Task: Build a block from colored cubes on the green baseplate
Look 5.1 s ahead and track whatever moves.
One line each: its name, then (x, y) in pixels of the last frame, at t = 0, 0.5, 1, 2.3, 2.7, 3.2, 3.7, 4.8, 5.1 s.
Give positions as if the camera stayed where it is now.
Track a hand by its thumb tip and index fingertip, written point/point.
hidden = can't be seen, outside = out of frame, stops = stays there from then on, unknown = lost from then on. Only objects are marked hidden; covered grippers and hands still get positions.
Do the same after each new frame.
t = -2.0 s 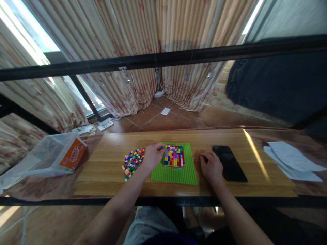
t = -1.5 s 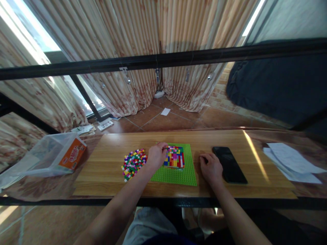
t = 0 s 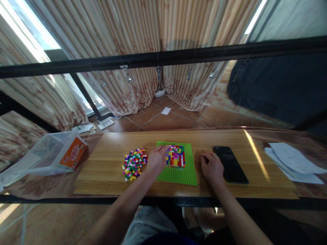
left hand: (164, 153)/(170, 147) (164, 156)/(170, 148) (153, 161)/(157, 154) (166, 150)/(168, 150) (166, 150)/(167, 152) (166, 149)/(168, 149) (165, 148)/(168, 148) (155, 149)/(158, 149) (143, 158)/(148, 157)

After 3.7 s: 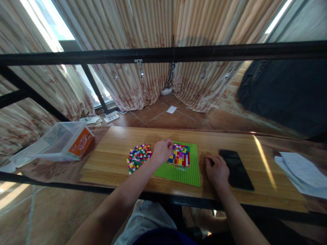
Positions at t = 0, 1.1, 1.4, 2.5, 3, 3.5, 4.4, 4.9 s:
left hand: (170, 147)/(173, 146) (160, 146)/(163, 146) (147, 154)/(152, 153) (170, 148)/(172, 148) (171, 146)/(173, 146) (171, 146)/(172, 146) (172, 142)/(173, 146) (172, 143)/(176, 144)

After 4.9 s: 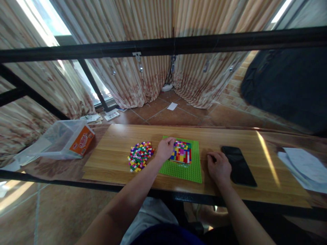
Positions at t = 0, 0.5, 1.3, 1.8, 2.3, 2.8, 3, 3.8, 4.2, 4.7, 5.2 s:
small purple cube: hidden hidden hidden hidden (153, 154) (154, 153) (158, 150) (172, 144) (173, 144) (173, 142) hidden
left hand: (173, 140)/(177, 141) (173, 140)/(177, 142) (149, 153)/(153, 155) (153, 152)/(155, 155) (152, 151)/(154, 152) (153, 153)/(154, 155) (157, 151)/(160, 153) (172, 145)/(173, 146) (172, 146)/(173, 146) (173, 142)/(173, 144) (173, 142)/(173, 145)

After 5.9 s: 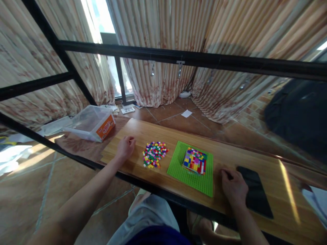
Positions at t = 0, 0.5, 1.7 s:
pile of colored cubes: (155, 154) (155, 153) (161, 158)
left hand: (135, 139)/(135, 139) (150, 142)/(152, 139) (150, 137)/(152, 136)
right hand: (224, 171)/(223, 171) (164, 150)/(164, 144) (166, 170)/(165, 167)

